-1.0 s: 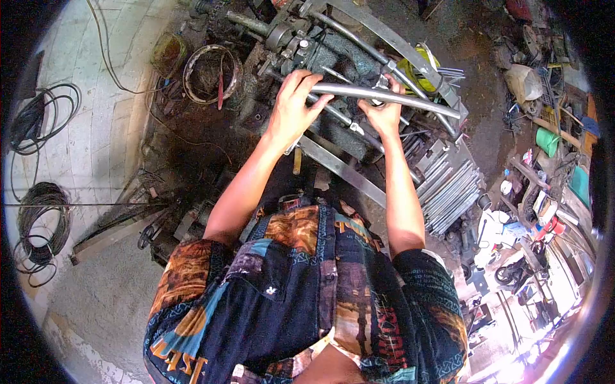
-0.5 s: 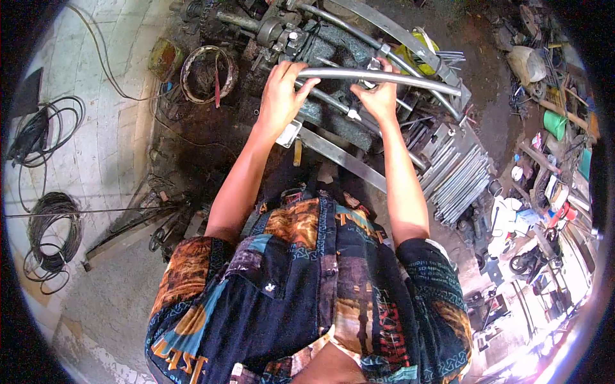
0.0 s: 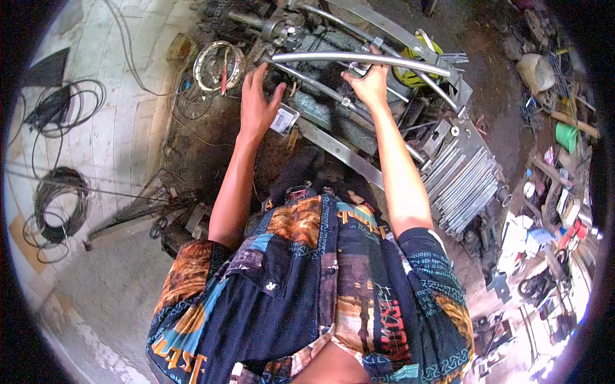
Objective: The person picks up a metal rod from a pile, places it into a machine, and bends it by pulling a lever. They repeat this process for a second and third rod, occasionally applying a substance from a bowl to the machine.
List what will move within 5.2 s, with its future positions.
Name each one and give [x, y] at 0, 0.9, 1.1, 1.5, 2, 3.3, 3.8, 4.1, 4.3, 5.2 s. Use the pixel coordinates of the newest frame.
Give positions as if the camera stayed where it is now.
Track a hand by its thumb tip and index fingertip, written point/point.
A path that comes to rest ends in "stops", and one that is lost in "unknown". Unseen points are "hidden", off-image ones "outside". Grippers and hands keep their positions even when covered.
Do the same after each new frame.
red-handled brush: [225, 74] [234, 71] [231, 67] [232, 72] [308, 64] [317, 57] [316, 57] [296, 60] [284, 62] [235, 74]
left hand: [283, 87]/[265, 65] [222, 122]/[207, 111] [210, 119]/[199, 108] [207, 103]/[198, 92] [215, 93]/[208, 80] [216, 93]/[210, 79] [218, 95]/[211, 77] [218, 95]/[211, 77] [219, 95]/[213, 77] [215, 99]/[207, 83]
right hand: [344, 74]/[374, 47] [234, 87]/[245, 79] [229, 88]/[240, 76] [231, 90]/[242, 89] [309, 76]/[315, 88] [311, 61]/[310, 71] [309, 63]/[313, 65] [311, 69]/[315, 73] [310, 68]/[315, 71] [238, 89]/[245, 78]

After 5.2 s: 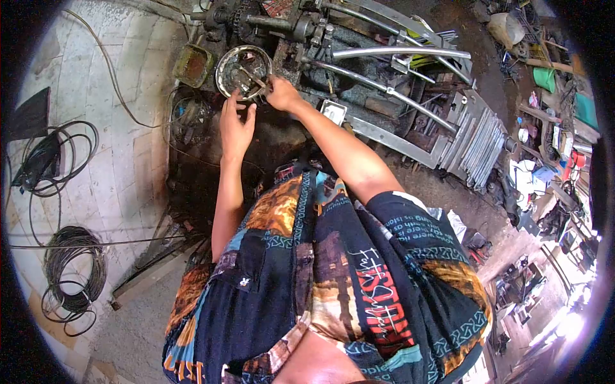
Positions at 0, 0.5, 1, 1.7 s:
left hand: [254, 106]/[237, 90] [306, 119]/[299, 117] [349, 139]/[342, 152] [344, 137]/[322, 137]
right hand: [267, 93]/[269, 82] [371, 96]/[369, 92] [417, 117]/[413, 113] [431, 106]/[425, 104]

